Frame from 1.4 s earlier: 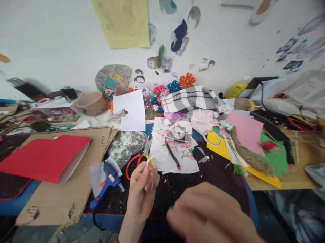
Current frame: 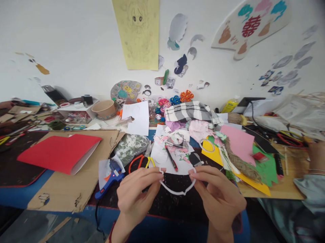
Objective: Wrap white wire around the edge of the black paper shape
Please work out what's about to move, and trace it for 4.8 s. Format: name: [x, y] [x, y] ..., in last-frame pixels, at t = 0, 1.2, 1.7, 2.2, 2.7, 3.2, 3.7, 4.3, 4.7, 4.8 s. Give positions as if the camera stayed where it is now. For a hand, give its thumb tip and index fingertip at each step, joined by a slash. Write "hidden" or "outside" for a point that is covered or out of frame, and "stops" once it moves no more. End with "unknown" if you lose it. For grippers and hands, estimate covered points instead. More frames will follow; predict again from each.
white wire: [179, 193] [156, 166] [155, 165] [157, 163] [159, 164] [163, 168] [167, 169] [176, 155] stops
black paper shape: [195, 159] [195, 159] [195, 159] [195, 159] [194, 157] [192, 167] [198, 160] [177, 162] stops
left hand: [157, 177]/[165, 177] [154, 168]/[153, 169] [155, 168]/[153, 169] [157, 164]/[155, 167] [159, 163]/[157, 167] [162, 165]/[161, 169] [167, 165]/[166, 170] [171, 162]/[168, 168] stops

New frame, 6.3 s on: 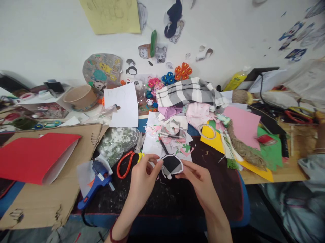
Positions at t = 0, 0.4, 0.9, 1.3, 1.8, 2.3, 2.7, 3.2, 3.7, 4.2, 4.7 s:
white wire: [170, 155] [169, 157] [169, 159] [169, 162] [168, 161] [167, 160] [168, 161] stops
black paper shape: [171, 165] [170, 166] [169, 169] [169, 172] [168, 171] [167, 169] [168, 171] stops
left hand: [162, 161]/[159, 162] [163, 160]/[162, 165] [163, 162]/[162, 165] [166, 163]/[166, 166] [163, 162]/[164, 164] [163, 162]/[163, 163] [164, 162]/[164, 164] stops
right hand: [181, 166]/[176, 157] [178, 167]/[175, 163] [176, 167]/[173, 168] [176, 169]/[172, 173] [174, 173]/[173, 181] [173, 171]/[174, 180] [171, 169]/[171, 167] [172, 166]/[171, 169] [172, 165]/[171, 169] [170, 169]/[170, 170] [170, 166]/[169, 169]

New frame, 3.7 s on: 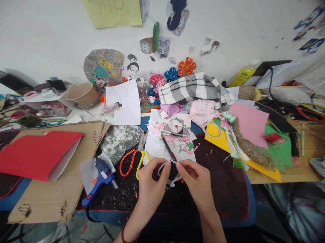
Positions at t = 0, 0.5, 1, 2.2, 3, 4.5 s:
white wire: [173, 161] [173, 161] [173, 161] [173, 162] [173, 161] [167, 132]
black paper shape: [173, 172] [173, 171] [172, 171] [173, 171] [173, 171] [168, 139]
left hand: [168, 163]/[169, 166] [169, 162]/[170, 165] [168, 161]/[170, 165] [168, 162]/[170, 165] [168, 160]/[170, 165] [163, 133]/[164, 134]
right hand: [176, 164]/[174, 168] [174, 169]/[174, 170] [174, 166]/[173, 168] [176, 163]/[174, 166] [177, 163]/[174, 166] [171, 135]/[171, 136]

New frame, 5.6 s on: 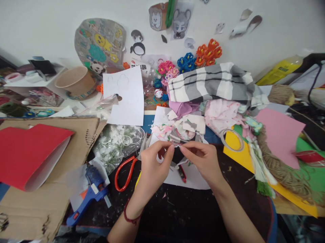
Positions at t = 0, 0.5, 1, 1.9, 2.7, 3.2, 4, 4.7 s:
left hand: [173, 147]/[174, 149] [175, 148]/[176, 151] [176, 149]/[176, 152] [173, 148]/[174, 151] [174, 152]/[174, 154] [173, 151]/[175, 155] [176, 153]/[177, 157] [176, 153]/[176, 156]
right hand: [181, 149]/[180, 150] [179, 150]/[178, 151] [178, 151]/[178, 152] [182, 150]/[181, 152] [188, 147]/[188, 150] stops

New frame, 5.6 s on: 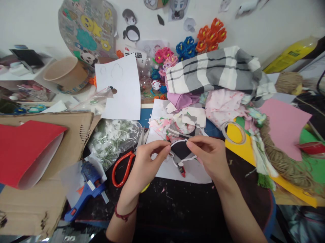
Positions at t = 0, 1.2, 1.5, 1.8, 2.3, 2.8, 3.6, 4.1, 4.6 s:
black paper shape: [181, 150] [181, 150] [181, 151] [181, 150] [180, 153] [181, 154] [183, 155] [182, 155] [180, 158]
right hand: [187, 143]/[187, 145] [186, 143]/[186, 143] [187, 144]/[186, 144] [186, 144]/[186, 144] [184, 146]/[184, 147] [185, 146]/[184, 146] [186, 145]/[186, 146] [186, 146]/[186, 150] [183, 150]/[183, 152]

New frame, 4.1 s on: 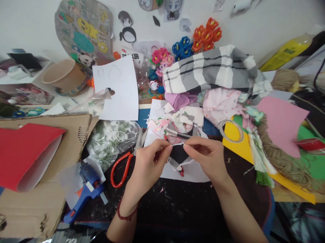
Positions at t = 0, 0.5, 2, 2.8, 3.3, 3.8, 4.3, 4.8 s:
white wire: [177, 144] [177, 146] [176, 147] [173, 146] [173, 146] [174, 146] [173, 142] [176, 128]
black paper shape: [179, 155] [176, 157] [173, 158] [170, 156] [170, 155] [171, 155] [171, 152] [174, 139]
left hand: [170, 148]/[170, 150] [174, 147]/[174, 151] [173, 147]/[173, 151] [168, 145]/[169, 149] [168, 145]/[168, 148] [169, 145]/[169, 149] [169, 141]/[169, 144] [174, 127]/[173, 131]
right hand: [183, 145]/[183, 149] [180, 149]/[179, 151] [178, 152]/[177, 153] [178, 153]/[178, 160] [177, 153]/[177, 152] [180, 152]/[176, 151] [176, 150]/[176, 147] [178, 135]/[176, 133]

